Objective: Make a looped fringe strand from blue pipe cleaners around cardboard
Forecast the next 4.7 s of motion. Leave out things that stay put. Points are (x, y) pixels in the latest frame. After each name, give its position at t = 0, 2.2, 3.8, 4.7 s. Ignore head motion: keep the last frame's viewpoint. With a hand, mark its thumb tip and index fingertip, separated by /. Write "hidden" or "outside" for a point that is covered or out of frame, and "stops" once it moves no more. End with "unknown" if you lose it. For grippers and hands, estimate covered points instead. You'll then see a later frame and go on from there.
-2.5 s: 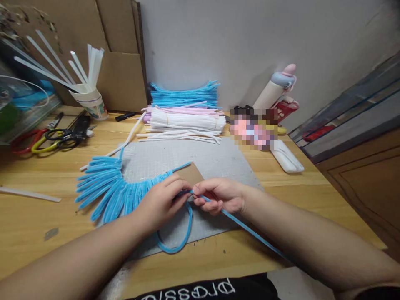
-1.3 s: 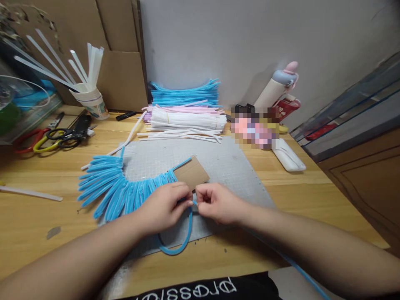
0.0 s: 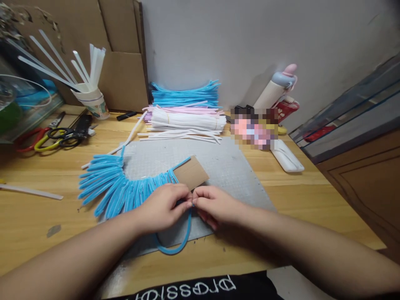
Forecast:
blue looped pipe cleaner fringe: (123, 193) (122, 188) (141, 193) (142, 215)
small brown cardboard square: (191, 173) (192, 180) (190, 166) (198, 213)
long blue pipe cleaner: (193, 201) (244, 229) (275, 203) hidden
left hand: (192, 203)/(188, 208) (177, 182)/(170, 174) (175, 167)/(175, 163) (178, 199)/(183, 199)
right hand: (194, 206)/(197, 209) (244, 189)/(236, 188) (185, 194)/(185, 200) unknown

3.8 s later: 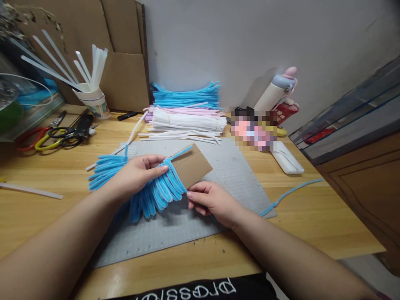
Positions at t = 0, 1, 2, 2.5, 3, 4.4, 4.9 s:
blue looped pipe cleaner fringe: (141, 193) (143, 215) (137, 197) (144, 214) (141, 207) (136, 193) (142, 207)
small brown cardboard square: (191, 167) (198, 214) (187, 163) (201, 208) (183, 195) (180, 156) (196, 193)
long blue pipe cleaner: (275, 204) hidden (182, 180) (270, 237) (250, 182) (180, 174) hidden
left hand: (175, 168)/(175, 163) (178, 199)/(184, 200) (169, 165)/(166, 165) (177, 192)/(179, 193) (173, 178)/(171, 183) (162, 159)/(159, 161) (172, 182)/(170, 182)

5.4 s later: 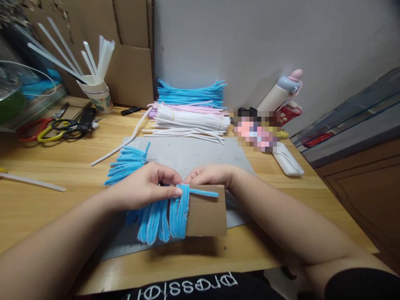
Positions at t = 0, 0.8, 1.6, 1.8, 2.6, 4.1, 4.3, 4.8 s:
blue looped pipe cleaner fringe: (150, 212) (146, 211) (129, 181) (129, 182) (128, 182) (147, 208) stops
small brown cardboard square: (205, 212) (194, 208) (195, 159) (195, 159) hidden (196, 188) (197, 201) (196, 220)
long blue pipe cleaner: hidden (232, 166) (209, 204) (208, 203) (186, 173) (189, 174) (189, 181) (191, 181)
left hand: (184, 193)/(183, 195) (181, 188)/(177, 193) (181, 174)/(177, 181) (181, 175)/(177, 182) (180, 175)/(178, 179) (183, 180)/(182, 184) (184, 186)/(185, 189) (183, 191)/(184, 196)

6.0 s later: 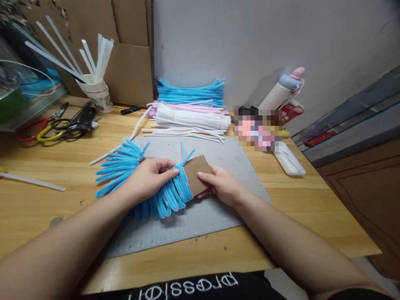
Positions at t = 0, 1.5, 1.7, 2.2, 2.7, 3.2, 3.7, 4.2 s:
blue looped pipe cleaner fringe: (146, 203) (148, 202) (148, 203) (147, 203) (145, 208) (144, 204) (148, 194) (150, 193)
small brown cardboard square: (197, 175) (201, 176) (201, 176) (198, 178) (197, 192) (198, 181) (189, 155) (187, 152)
long blue pipe cleaner: (182, 153) (183, 155) (182, 154) (183, 152) (185, 159) (177, 158) (164, 147) (166, 148)
left hand: (184, 170)/(182, 173) (178, 180)/(178, 173) (179, 179)/(181, 174) (180, 173)/(180, 174) (186, 183)/(178, 190) (184, 177)/(174, 184) (176, 161)/(169, 167) (179, 162)/(171, 168)
right hand: (200, 168)/(195, 164) (202, 175)/(195, 167) (202, 174)/(195, 169) (198, 178)/(195, 170) (192, 179)/(193, 180) (201, 176)/(196, 174) (186, 184)/(195, 173) (192, 176)/(195, 174)

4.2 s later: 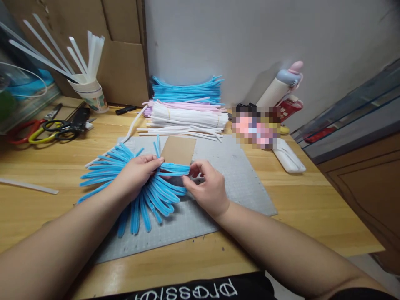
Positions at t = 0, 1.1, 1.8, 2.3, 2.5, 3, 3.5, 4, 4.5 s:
blue looped pipe cleaner fringe: (143, 194) (140, 200) (143, 205) (154, 205) stops
small brown cardboard square: (179, 151) (191, 162) (191, 159) stops
long blue pipe cleaner: (158, 148) (163, 152) (184, 156) (204, 150) (207, 147) (204, 147) (205, 151) stops
left hand: (172, 162)/(165, 168) (178, 169)/(171, 176) (170, 186)/(165, 189) (181, 181)/(181, 183) (181, 179)/(180, 182) (181, 178)/(180, 180) (183, 176)/(179, 181) (185, 179)/(181, 182) (185, 181)/(182, 182)
right hand: (186, 175)/(189, 173) (199, 159)/(205, 172) (176, 191)/(177, 186) (183, 177)/(186, 176) (183, 179)/(185, 176) (179, 181)/(183, 177) (180, 183)/(186, 178) (181, 185)/(188, 183) (177, 190)/(186, 185)

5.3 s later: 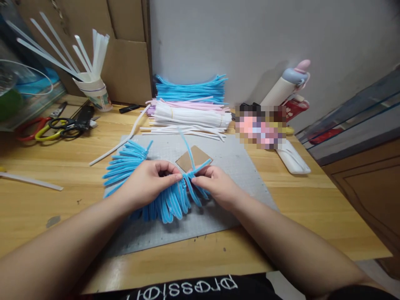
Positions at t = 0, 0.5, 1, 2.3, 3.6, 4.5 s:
long blue pipe cleaner: (189, 150) (195, 149) (203, 149) (187, 152) (193, 151) (188, 152)
right hand: (188, 182)/(187, 184) (184, 183)/(185, 178) (183, 185)/(186, 181) (186, 178)/(186, 180) (181, 187)/(184, 183) (181, 183)/(188, 181)

